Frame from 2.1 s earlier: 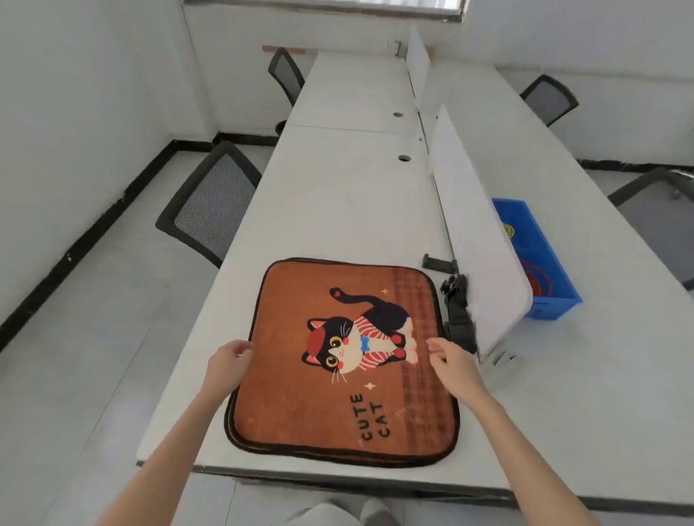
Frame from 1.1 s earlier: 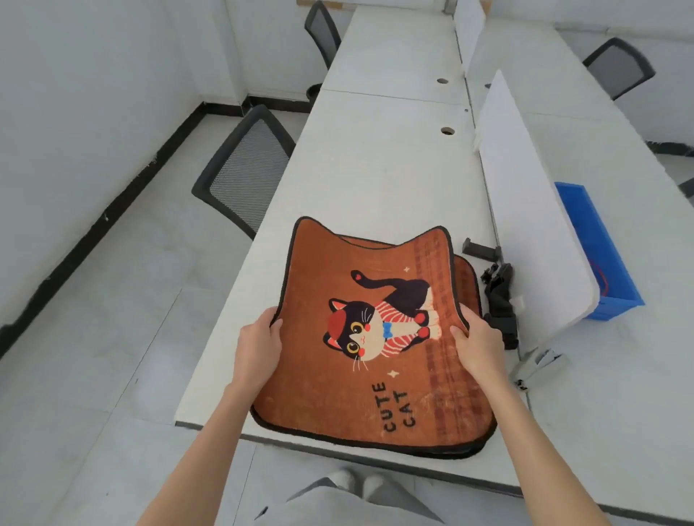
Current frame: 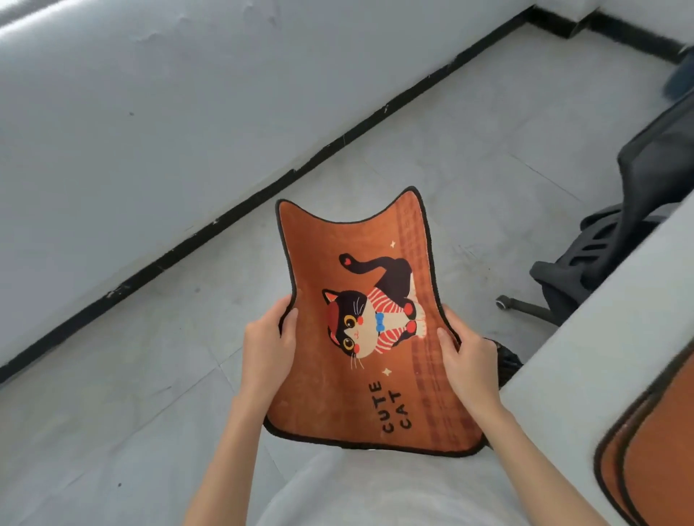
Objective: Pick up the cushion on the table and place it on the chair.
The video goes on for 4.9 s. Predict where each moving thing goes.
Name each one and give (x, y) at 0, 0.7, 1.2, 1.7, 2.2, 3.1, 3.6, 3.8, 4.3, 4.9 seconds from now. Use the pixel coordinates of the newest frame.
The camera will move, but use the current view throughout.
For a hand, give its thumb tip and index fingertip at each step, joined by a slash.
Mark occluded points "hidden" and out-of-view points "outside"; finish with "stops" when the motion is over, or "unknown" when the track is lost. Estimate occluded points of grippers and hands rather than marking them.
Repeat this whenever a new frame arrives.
orange cat-print cushion: (365, 331) (422, 67) outside outside outside outside outside outside stops
left hand: (294, 307)/(298, 289) (366, 49)/(365, 47) outside outside outside outside outside outside outside outside
right hand: (441, 328)/(441, 301) (483, 57)/(485, 47) outside outside outside outside outside outside outside outside

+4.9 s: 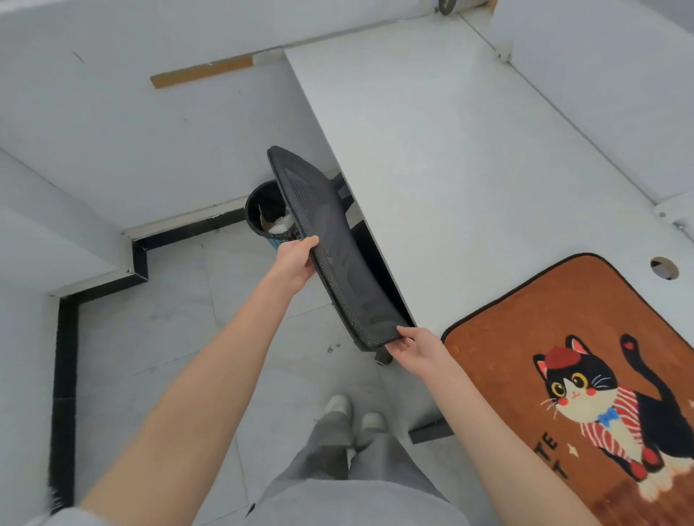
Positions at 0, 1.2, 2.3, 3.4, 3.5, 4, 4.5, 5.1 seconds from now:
orange cat-print cushion: (591, 401) (591, 401) (591, 401) (587, 410) (586, 401) (367, 304) (301, 315) (308, 319)
black mesh office chair: (342, 255) (271, 345) (228, 342) stops
left hand: (317, 241)/(323, 241) (170, 330)/(167, 339) (114, 336)/(116, 305) (501, 321)/(485, 308) (495, 315)/(485, 309) (290, 297)/(287, 278) (244, 331)/(241, 320) (280, 377)/(259, 364)
right hand: (392, 334)/(384, 328) (251, 456)/(260, 426) (249, 447)/(246, 435) outside outside (434, 308)/(440, 289) (348, 293)/(350, 280) (378, 352)/(389, 345)

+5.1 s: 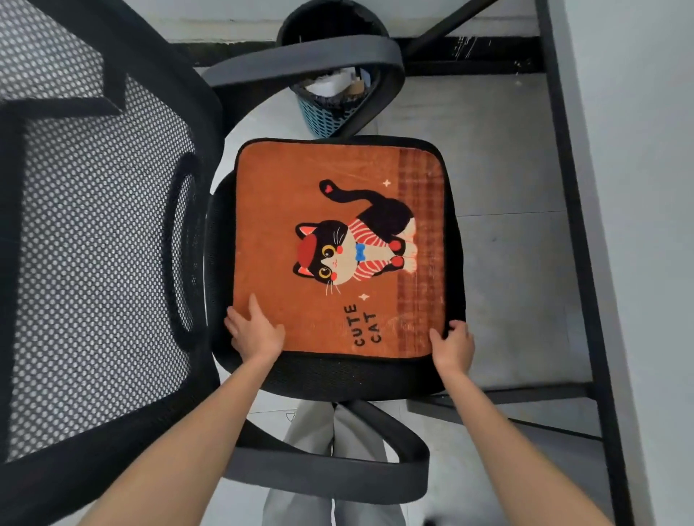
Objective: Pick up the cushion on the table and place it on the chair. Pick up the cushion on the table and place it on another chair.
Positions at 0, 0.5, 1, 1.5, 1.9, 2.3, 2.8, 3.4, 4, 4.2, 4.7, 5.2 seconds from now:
orange cat-print cushion: (342, 249) (344, 255) (346, 262) (363, 371) stops
left hand: (278, 324)/(251, 294) (262, 346)/(238, 317) (279, 336)/(258, 313) outside/(335, 515) outside outside unknown
right hand: (433, 331)/(450, 323) (439, 341)/(456, 311) (437, 337)/(449, 315) outside outside outside outside unknown

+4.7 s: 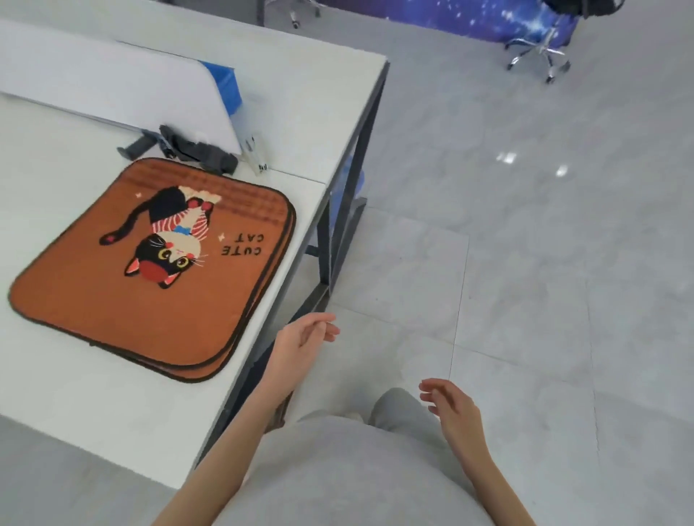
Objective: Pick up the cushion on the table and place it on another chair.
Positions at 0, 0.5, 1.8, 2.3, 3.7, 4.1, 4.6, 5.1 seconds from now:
orange cat-print cushion: (161, 255) (161, 255) (176, 248) (166, 382) outside outside outside outside
left hand: (320, 324)/(336, 318) (291, 315)/(299, 297) (107, 322)/(106, 329) (150, 496)/(151, 488) unknown
right hand: (435, 394)/(419, 389) (356, 238)/(348, 243) (213, 185)/(213, 178) (164, 290)/(131, 295) outside outside outside outside

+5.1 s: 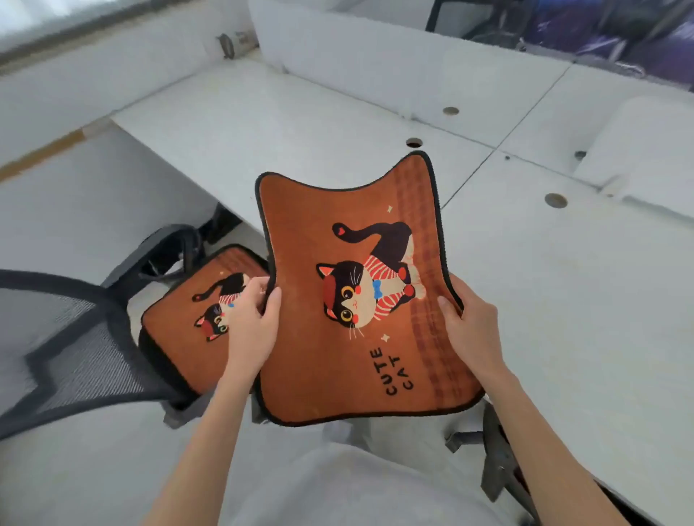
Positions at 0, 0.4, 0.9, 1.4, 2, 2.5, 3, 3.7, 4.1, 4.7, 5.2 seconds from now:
orange cat-print cushion: (363, 298) (443, 234) (444, 257) (449, 250) stops
black mesh office chair: (515, 466) (515, 466) (515, 466) (515, 466) outside outside outside outside outside outside outside
left hand: (277, 284)/(285, 281) (383, 176)/(388, 178) (377, 225)/(373, 201) (521, 318)/(543, 319) outside outside outside outside outside outside (397, 218)/(398, 207)
right hand: (441, 293)/(436, 267) (523, 240)/(527, 228) (518, 293)/(540, 298) (640, 405)/(668, 407) outside outside outside outside outside outside (503, 290)/(524, 289)

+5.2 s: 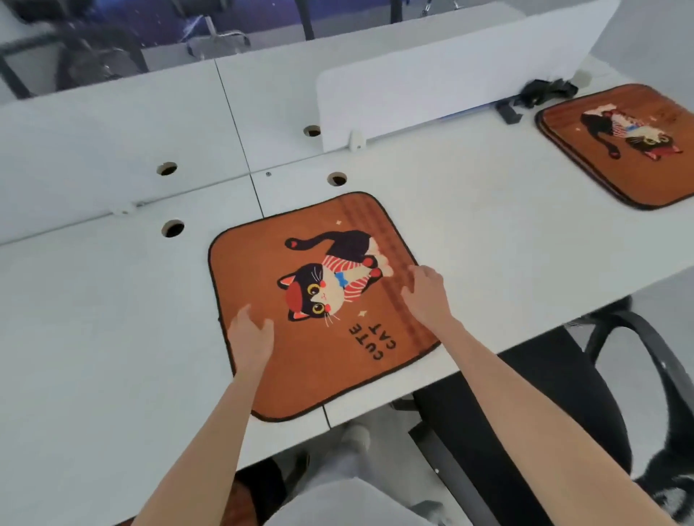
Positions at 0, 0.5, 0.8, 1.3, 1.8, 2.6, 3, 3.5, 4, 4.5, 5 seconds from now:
orange cat-print cushion: (323, 295) (331, 301) (377, 301) (597, 441) (552, 423) (511, 397) (511, 398) (525, 399) (513, 397) stops
left hand: (265, 321)/(250, 307) (238, 285)/(231, 287) (310, 249)/(308, 252) (545, 390)/(547, 387) (492, 401)/(492, 398) (467, 372)/(458, 349) (475, 343)/(467, 335) (471, 434)/(474, 439) (453, 380)/(438, 370) (454, 355)/(452, 342) (471, 375)/(468, 357)
right hand: (407, 286)/(411, 268) (397, 281)/(430, 268) (454, 300)/(467, 301) outside (646, 387)/(633, 379) (551, 467)/(578, 481) (575, 473)/(576, 478) (613, 391)/(612, 376) (525, 478)/(553, 496) (550, 495)/(574, 493) (536, 487)/(554, 492)

